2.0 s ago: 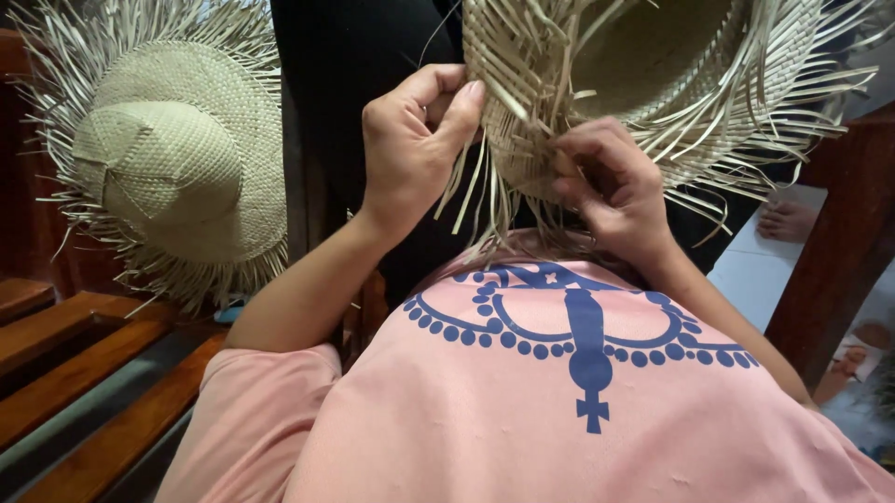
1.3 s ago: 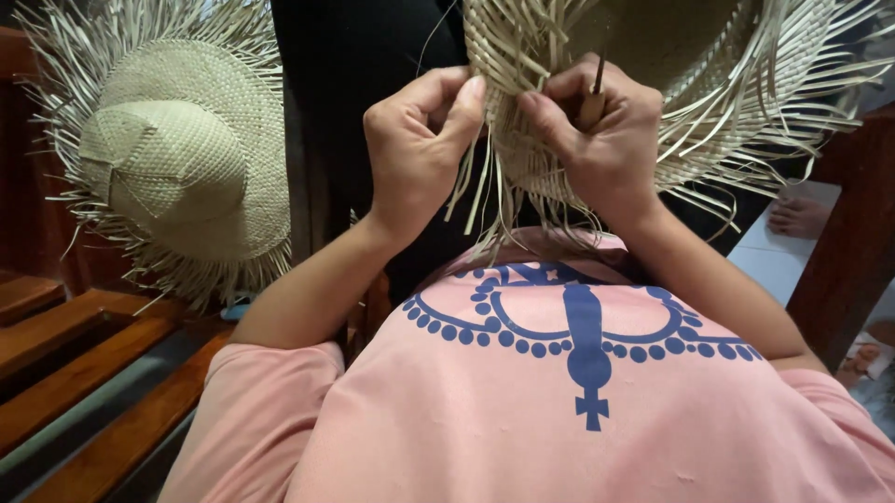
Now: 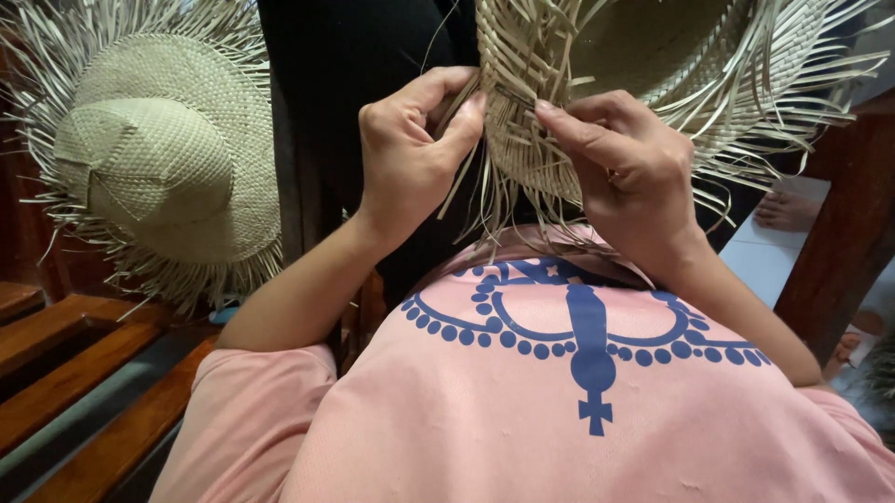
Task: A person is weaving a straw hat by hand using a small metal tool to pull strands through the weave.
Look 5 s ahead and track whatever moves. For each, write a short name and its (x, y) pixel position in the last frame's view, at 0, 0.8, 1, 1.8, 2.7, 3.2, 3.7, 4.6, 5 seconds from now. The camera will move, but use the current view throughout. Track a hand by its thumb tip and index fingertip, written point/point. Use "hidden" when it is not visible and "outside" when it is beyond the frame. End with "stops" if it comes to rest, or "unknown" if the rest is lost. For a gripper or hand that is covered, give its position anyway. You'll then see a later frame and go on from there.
unfinished woven straw hat: (650, 63) (643, 63) (644, 63) (641, 61) (644, 60) (645, 57) (645, 59) (678, 39) outside
small metal weaving tool with wooden handle: (538, 108) (521, 100) (518, 96) (508, 90) (508, 104) (512, 103) (510, 92) (510, 92) (512, 84)
left hand: (487, 95)/(496, 81) (481, 86)/(492, 79) (479, 86)/(494, 80) (478, 88)/(489, 85) (467, 67)/(471, 86) (474, 95)/(483, 81) (476, 96)/(485, 82) (467, 85)/(493, 86) (465, 98)/(484, 113)
right hand: (560, 132)/(542, 107) (543, 126)/(532, 108) (547, 114)/(527, 104) (531, 117)/(518, 96) (529, 125)/(521, 103) (532, 126)/(525, 105) (535, 106)/(518, 102) (518, 117)/(520, 93) (525, 104)/(522, 82)

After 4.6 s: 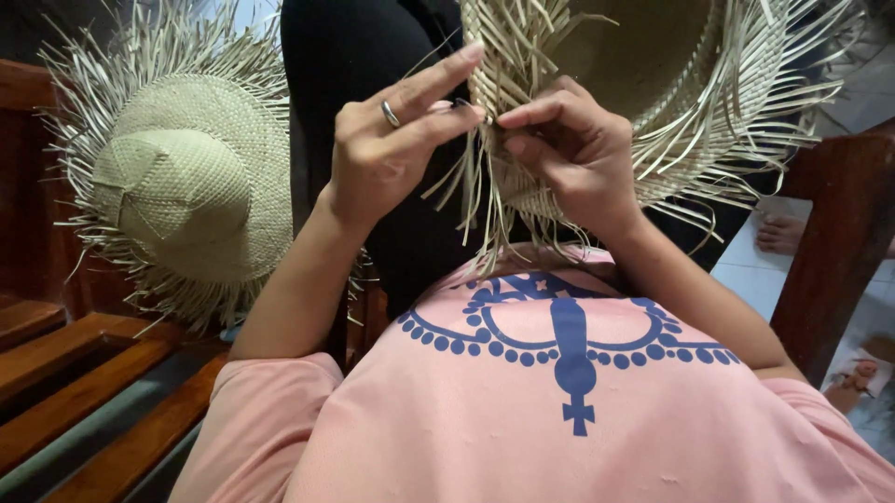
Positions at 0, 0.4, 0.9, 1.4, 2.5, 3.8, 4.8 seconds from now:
unfinished woven straw hat: (632, 77) (651, 30) (644, 33) (641, 37) (637, 55) (625, 67) (625, 76)
small metal weaving tool with wooden handle: (496, 122) (499, 115) (498, 117) (490, 123) (510, 134) (521, 138) (558, 134)
left hand: (456, 115)/(479, 115) (452, 124)/(470, 137) (445, 103)/(452, 105) (456, 102)/(457, 84) (479, 126)/(485, 130) (456, 106)/(472, 98) (465, 109)/(482, 117)
right hand: (505, 143)/(505, 122) (511, 131)/(506, 113) (508, 134)/(508, 114) (500, 141)/(496, 123) (507, 141)/(504, 119) (555, 177)/(522, 146) (574, 159)/(553, 131)

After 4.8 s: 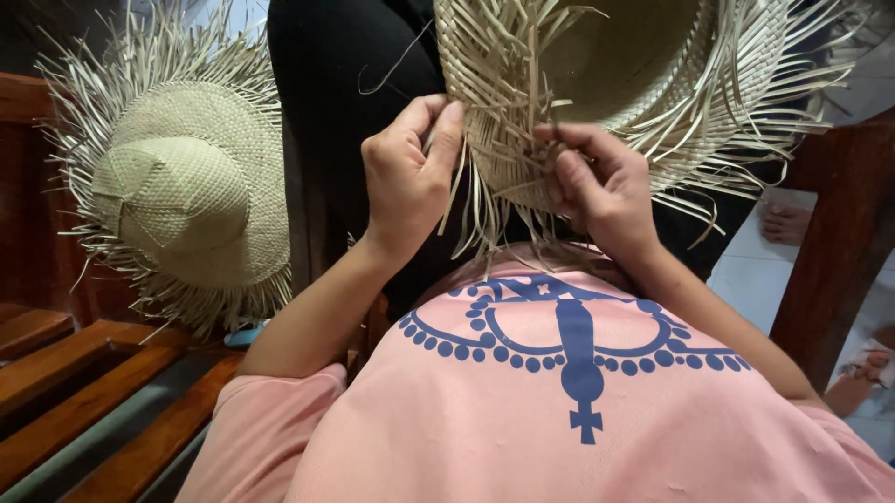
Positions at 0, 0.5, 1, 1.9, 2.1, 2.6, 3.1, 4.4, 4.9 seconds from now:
unfinished woven straw hat: (613, 70) (613, 69) (609, 78) stops
small metal weaving tool with wooden handle: (548, 131) (537, 112) (544, 108) (516, 138) (511, 138) (499, 135) (496, 133) (484, 122) (489, 135)
left hand: (450, 109)/(468, 116) (453, 113)/(467, 128) (466, 131)/(471, 141) (457, 131)/(466, 130) (457, 131)/(466, 130) (451, 129)/(463, 122) (450, 126)/(461, 119) (450, 128)/(462, 121) (444, 118)/(457, 120)
right hand: (565, 156)/(543, 128) (493, 119)/(500, 116) (504, 110)/(516, 123) (529, 151)/(507, 136) (532, 149)/(510, 137) (515, 151)/(502, 142) (513, 152)/(504, 141) (498, 142)/(487, 129) (502, 160)/(495, 139)

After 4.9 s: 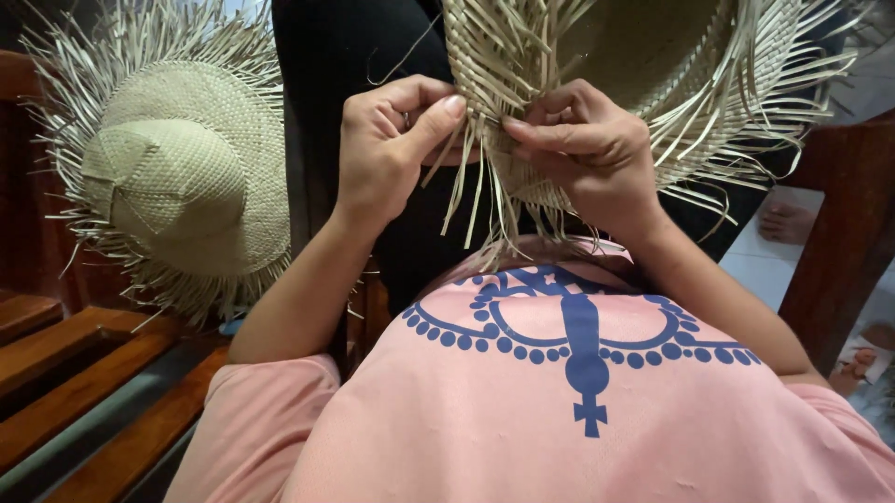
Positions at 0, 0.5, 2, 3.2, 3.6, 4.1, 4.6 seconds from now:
unfinished woven straw hat: (626, 67) (636, 26) outside (655, 4) outside (645, 15) (644, 24)
left hand: (459, 103)/(472, 105) (474, 120)/(470, 112) (446, 108)/(448, 122) (452, 108)/(457, 104) (443, 103)/(451, 100) (440, 92)/(467, 98) (457, 82)/(457, 92)

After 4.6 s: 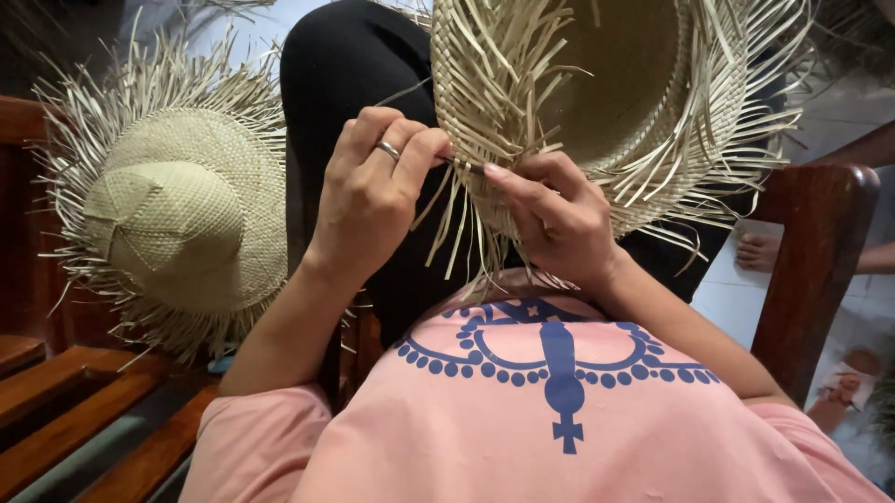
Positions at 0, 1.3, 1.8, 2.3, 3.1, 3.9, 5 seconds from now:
unfinished woven straw hat: (604, 91) (609, 93) (604, 89) (602, 92) (646, 105) (641, 113) (676, 84)
small metal weaving tool with wooden handle: (478, 168) (512, 180) (523, 181) (534, 194) hidden (618, 182) hidden
left hand: (447, 137)/(447, 143) (464, 163)/(472, 188) (455, 153)/(474, 154) (447, 148)/(470, 143) (461, 78)/(481, 88) (467, 103)/(485, 108) (450, 201)/(449, 167)
right hand: (508, 185)/(486, 171) (520, 191)/(515, 169) (549, 202)/(522, 177) (556, 212)/(535, 190) (619, 233)/(625, 223) (595, 197)/(629, 220) (811, 308)/(844, 321)

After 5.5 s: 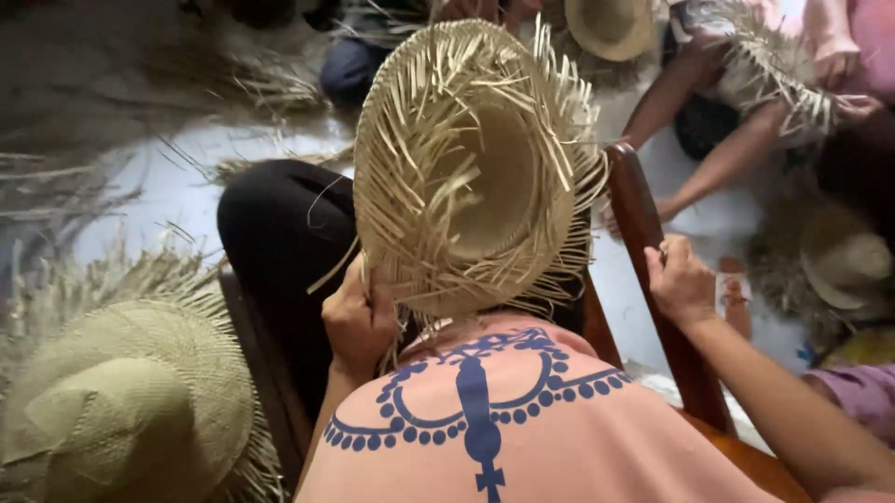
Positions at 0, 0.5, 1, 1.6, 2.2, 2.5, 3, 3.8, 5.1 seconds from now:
unfinished woven straw hat: (473, 170) (475, 197) (486, 215) (496, 212) (489, 212) (482, 211) stops
small metal weaving tool with wooden handle: hidden (505, 251) (523, 263) (494, 259) (453, 254) (443, 266) (436, 271) (437, 271) (430, 280)
left hand: (375, 275)/(375, 249) (364, 226)/(370, 219) (349, 226)/(353, 232) (394, 204)/(401, 197) (383, 232)/(395, 219) (293, 202)/(304, 200) (331, 189)/(326, 192) (329, 194)/(332, 190) (326, 190)/(323, 197)
right hand: (647, 251)/(666, 251) (511, 259)/(506, 250) (523, 259)/(520, 275) (507, 263)/(508, 265) (410, 256)/(412, 240) (416, 276)/(439, 245) (413, 283)/(427, 248) (412, 282)/(431, 258) (406, 289)/(417, 247)

